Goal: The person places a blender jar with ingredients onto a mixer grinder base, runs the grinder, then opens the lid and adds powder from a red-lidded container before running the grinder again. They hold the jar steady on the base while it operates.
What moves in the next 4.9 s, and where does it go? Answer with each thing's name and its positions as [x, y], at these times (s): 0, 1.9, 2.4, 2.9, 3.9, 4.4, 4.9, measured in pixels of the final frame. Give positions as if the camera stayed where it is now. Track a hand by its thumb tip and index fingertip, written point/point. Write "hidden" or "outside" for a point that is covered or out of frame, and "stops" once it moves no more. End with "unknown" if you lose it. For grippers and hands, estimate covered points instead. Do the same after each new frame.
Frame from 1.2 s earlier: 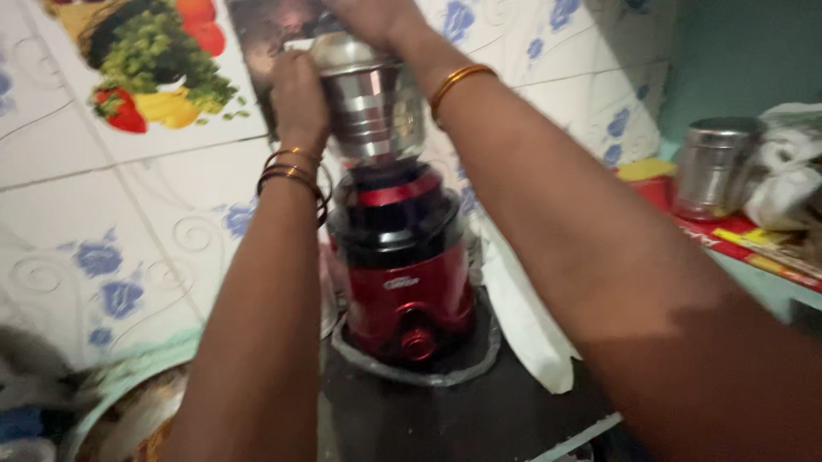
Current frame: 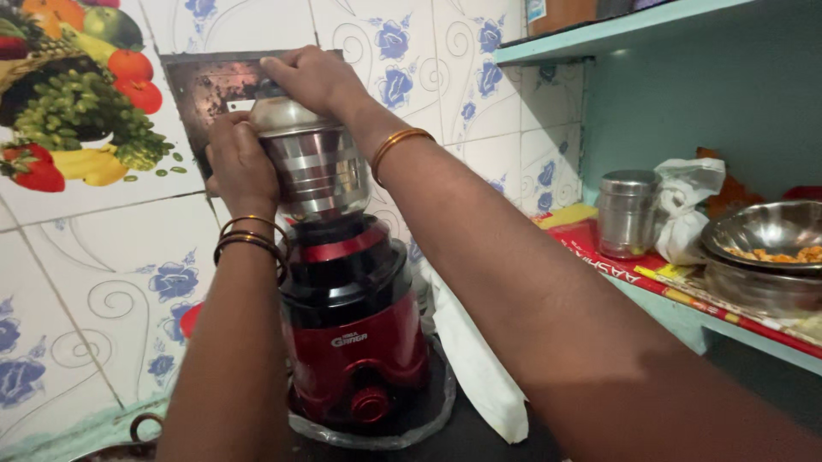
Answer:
steel blender jar with lid: [312, 164] [313, 161] [316, 157] [328, 154] [316, 164] [316, 168] [332, 169]
left hand: [242, 127]/[250, 120] [238, 127]/[247, 121] [238, 120]/[250, 117] [249, 118]/[258, 113] [250, 133]/[254, 122] [248, 124]/[247, 127] [289, 95]/[271, 76]

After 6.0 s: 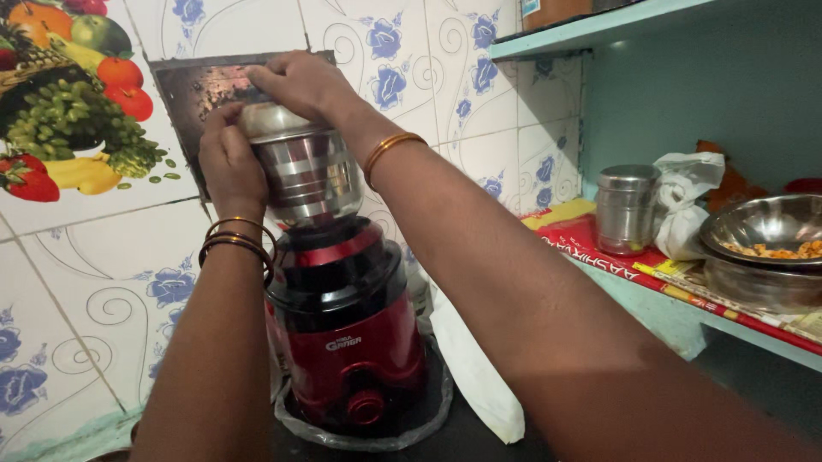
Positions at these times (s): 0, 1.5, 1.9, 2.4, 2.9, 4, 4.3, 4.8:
right hand: [253, 73]/[271, 83] [259, 70]/[272, 73] [259, 69]/[267, 70] [260, 67]/[274, 73] [261, 66]/[276, 74] stops

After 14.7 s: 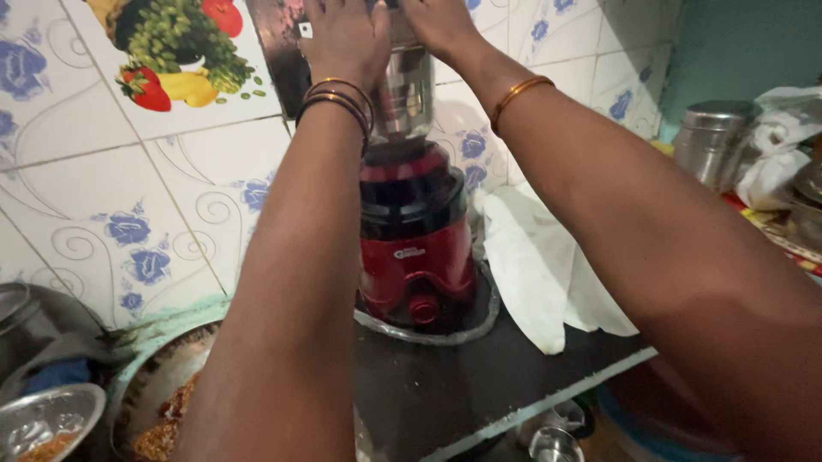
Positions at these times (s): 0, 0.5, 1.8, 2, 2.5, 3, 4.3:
left hand: [383, 9]/outside outside outside stops
right hand: outside/[406, 1] outside stops

